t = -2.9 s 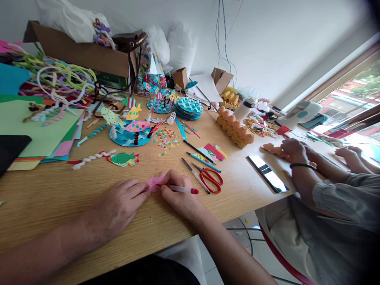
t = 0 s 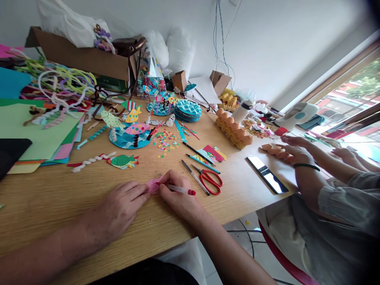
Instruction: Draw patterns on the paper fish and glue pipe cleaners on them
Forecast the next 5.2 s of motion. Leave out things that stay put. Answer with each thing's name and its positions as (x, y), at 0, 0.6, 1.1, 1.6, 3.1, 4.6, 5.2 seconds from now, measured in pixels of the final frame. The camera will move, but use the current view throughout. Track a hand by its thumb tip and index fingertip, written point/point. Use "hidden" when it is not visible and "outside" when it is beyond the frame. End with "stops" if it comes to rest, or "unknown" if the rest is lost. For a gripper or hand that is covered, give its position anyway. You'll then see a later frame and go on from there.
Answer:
red marker pen: (178, 188) (178, 187) (179, 187) (178, 188) (178, 188) (187, 185) (182, 186)
left hand: (132, 200)/(153, 194) (131, 200)/(153, 195) (131, 200)/(152, 196) (132, 200)/(152, 196) (130, 200)/(152, 195) (129, 186)/(144, 190) (132, 196)/(157, 193)
right hand: (161, 187)/(162, 186) (161, 185)/(162, 185) (162, 186)/(163, 185) (161, 187)/(161, 186) (162, 185)/(162, 186) (169, 183)/(169, 184) (167, 187)/(167, 186)

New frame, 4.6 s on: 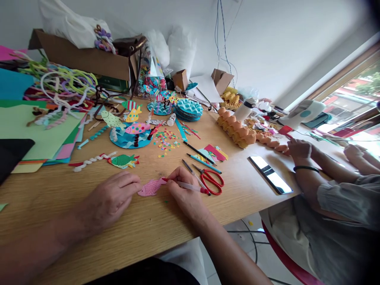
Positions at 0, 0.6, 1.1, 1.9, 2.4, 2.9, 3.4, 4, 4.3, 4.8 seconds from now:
red marker pen: (187, 185) (183, 185) (181, 191) stops
left hand: (129, 186)/(144, 190) (133, 195)/(157, 193) (133, 197)/(158, 192) (133, 197)/(155, 193) (131, 198)/(155, 193) (132, 197)/(154, 191) (134, 197)/(160, 190) (132, 197)/(156, 192) stops
right hand: (170, 182)/(169, 183) (168, 186)/(167, 185) (163, 189)/(162, 189) (163, 189)/(163, 190) (163, 190)/(164, 190) (164, 189)/(164, 190) (168, 189)/(168, 188) (164, 188)/(165, 189) stops

